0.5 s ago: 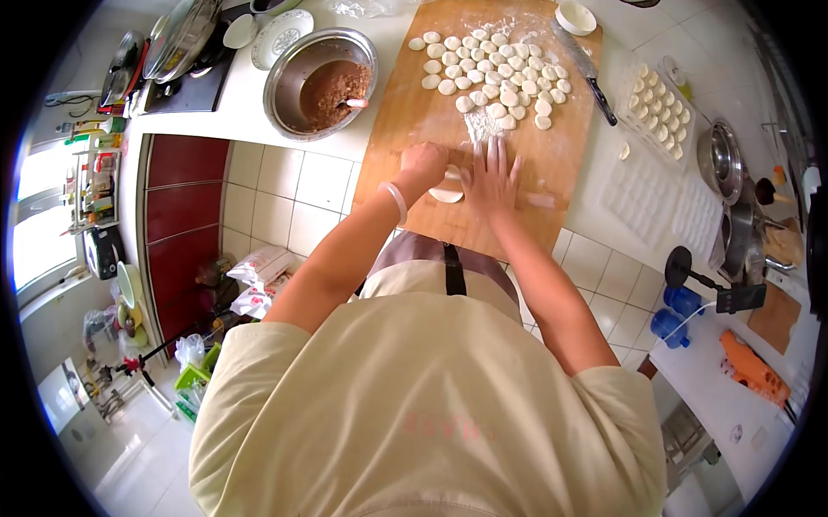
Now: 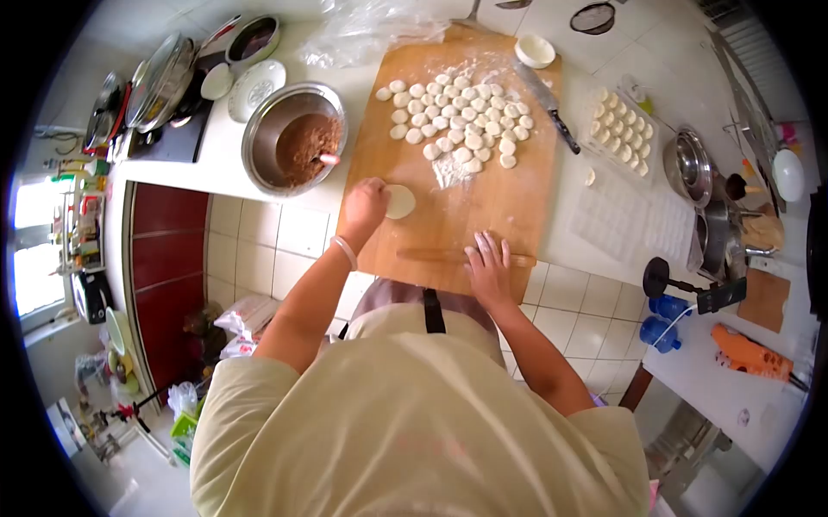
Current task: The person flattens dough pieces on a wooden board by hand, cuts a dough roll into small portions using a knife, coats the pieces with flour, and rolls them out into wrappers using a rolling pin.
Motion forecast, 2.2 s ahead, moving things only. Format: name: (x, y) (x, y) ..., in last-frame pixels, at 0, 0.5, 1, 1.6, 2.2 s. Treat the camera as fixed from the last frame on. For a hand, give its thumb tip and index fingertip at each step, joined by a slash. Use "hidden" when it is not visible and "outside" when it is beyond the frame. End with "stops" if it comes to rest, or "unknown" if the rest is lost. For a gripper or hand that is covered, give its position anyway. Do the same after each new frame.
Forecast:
wooden rolling pin: (466, 257) (488, 256) stops
small dough piece: (432, 151) hidden hidden (445, 200) (450, 228)
left hand: (390, 196)/(385, 187) (438, 159)/(439, 134) (447, 193)/(448, 174) (444, 193)/(442, 185) (446, 220)/(442, 217)
right hand: (463, 260)/(468, 241) (484, 263)/(490, 248) (480, 264)/(486, 247) (481, 259)/(487, 241) (462, 244)/(478, 219)

